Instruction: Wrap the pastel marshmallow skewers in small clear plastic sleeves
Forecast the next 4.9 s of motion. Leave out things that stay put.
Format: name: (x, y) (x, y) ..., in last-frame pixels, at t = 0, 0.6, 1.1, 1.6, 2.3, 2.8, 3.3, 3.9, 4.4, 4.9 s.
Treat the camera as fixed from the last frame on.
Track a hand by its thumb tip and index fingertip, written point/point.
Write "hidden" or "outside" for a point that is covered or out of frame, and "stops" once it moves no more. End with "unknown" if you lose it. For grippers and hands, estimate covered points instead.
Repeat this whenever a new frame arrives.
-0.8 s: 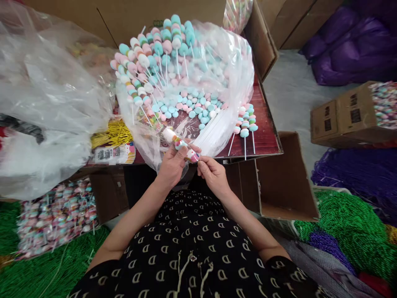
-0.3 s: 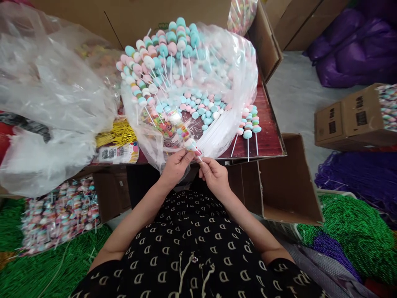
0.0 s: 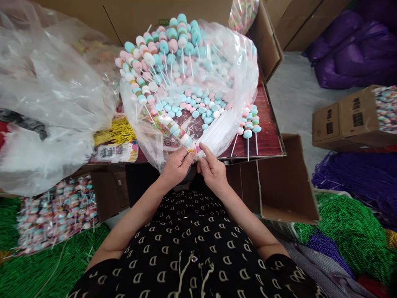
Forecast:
pastel marshmallow skewer in clear sleeve: (179, 134) (176, 130) (172, 131) (200, 146) (127, 136) (88, 157) (86, 158) (94, 151) (123, 134) (143, 132)
gold twist tie: hidden hidden hidden hidden hidden hidden hidden (125, 130) (131, 152) (148, 149)
left hand: (197, 152)/(191, 162) (188, 138)/(193, 137) (185, 143)/(186, 155) (199, 162)/(197, 169) (128, 153)/(139, 158) (99, 162)/(111, 170) (95, 164)/(110, 169) (103, 161)/(118, 165) (136, 148)/(135, 155) (145, 145)/(147, 154)
right hand: (200, 158)/(195, 144) (194, 162)/(187, 152) (188, 167)/(184, 170) (188, 150)/(189, 148) (130, 145)/(127, 140) (131, 133)/(127, 133) (127, 131)/(131, 135) (125, 130)/(127, 132) (136, 152)/(136, 154) (151, 150)/(151, 154)

